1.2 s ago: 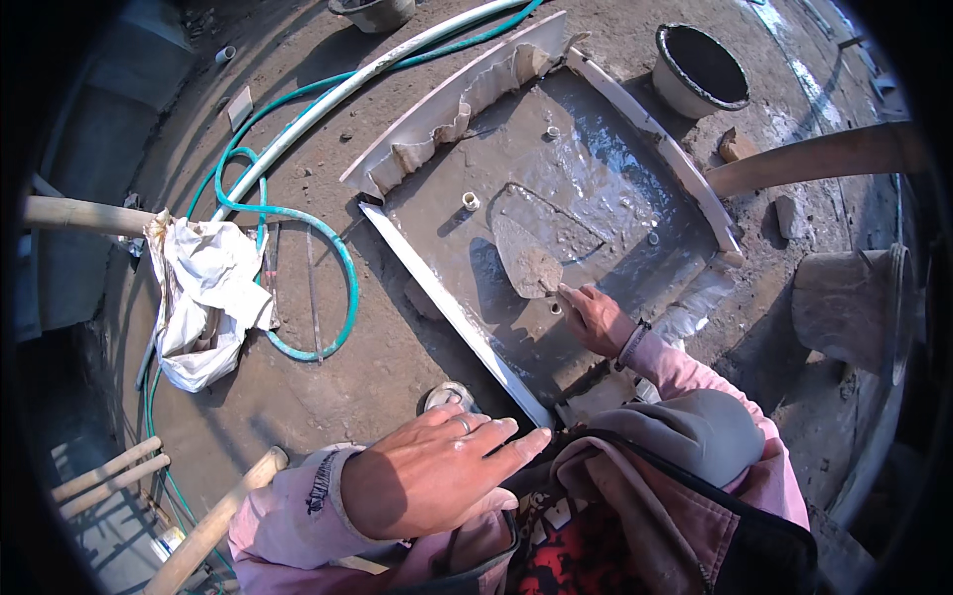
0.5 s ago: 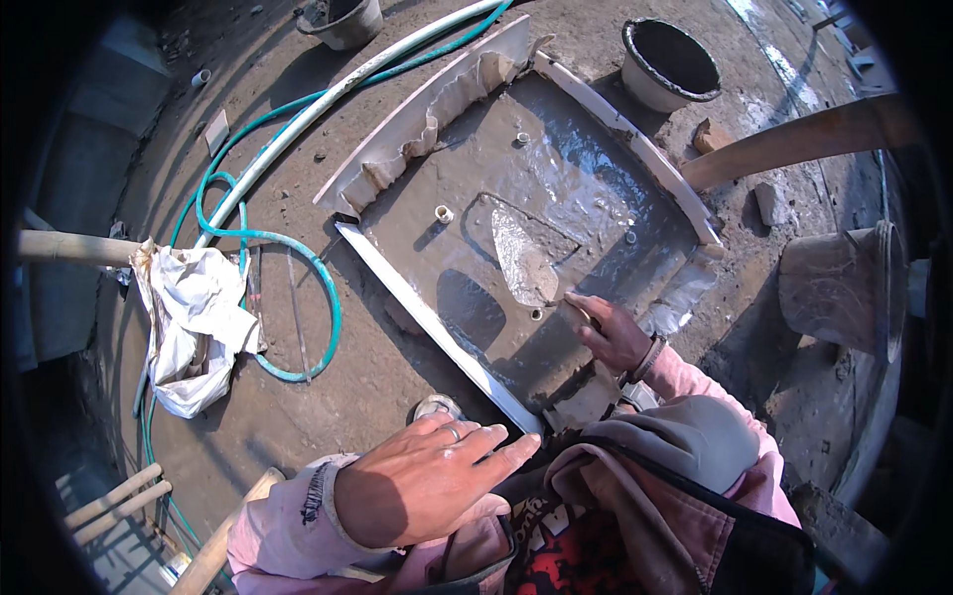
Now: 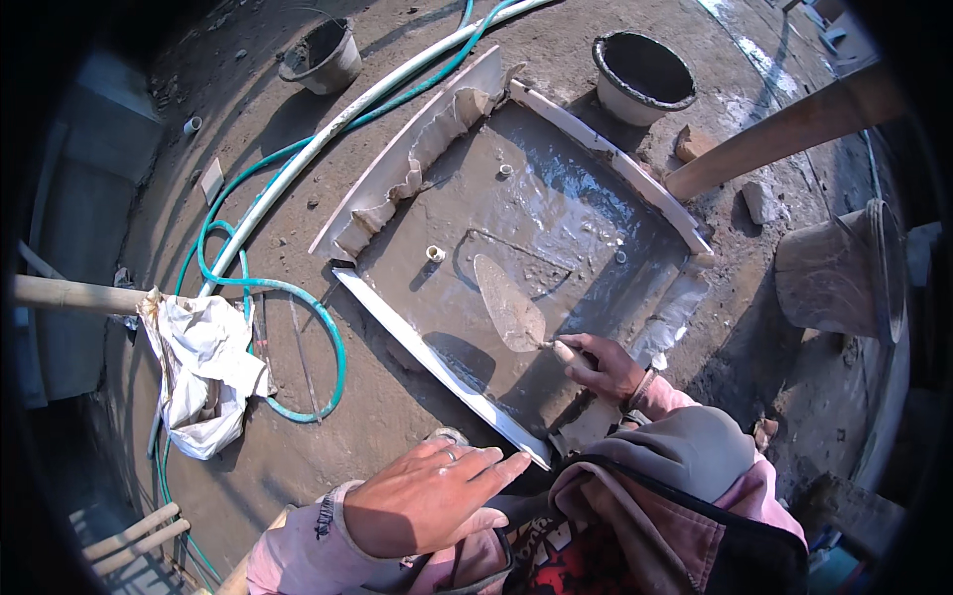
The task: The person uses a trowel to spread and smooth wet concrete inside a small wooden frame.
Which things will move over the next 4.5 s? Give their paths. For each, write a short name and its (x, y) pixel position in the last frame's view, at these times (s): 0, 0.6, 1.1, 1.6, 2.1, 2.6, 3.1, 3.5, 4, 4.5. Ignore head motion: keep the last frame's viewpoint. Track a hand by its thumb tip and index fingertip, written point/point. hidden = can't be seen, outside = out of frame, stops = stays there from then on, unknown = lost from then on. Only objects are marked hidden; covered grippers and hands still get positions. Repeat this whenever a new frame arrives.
metal trowel with wooden handle: (511, 309) (482, 191) (455, 205) (487, 154) (522, 133) (532, 145) (621, 219) (714, 351) (742, 411) (790, 503)
left hand: (502, 524)/(521, 455) (505, 524)/(522, 462) (502, 544)/(521, 479) (503, 543)/(519, 477) (501, 543)/(522, 477) (493, 530)/(511, 466) (486, 436)/(484, 404) (510, 550)/(500, 523) outside outside
right hand: (574, 367)/(562, 335) (550, 210)/(537, 203) (517, 194)/(502, 193) (539, 154)/(524, 152) (568, 140)/(564, 139) (565, 166)/(565, 167) (660, 284)/(667, 263) (724, 424)/(732, 416) (743, 479)/(753, 466) (768, 566)/(775, 555)

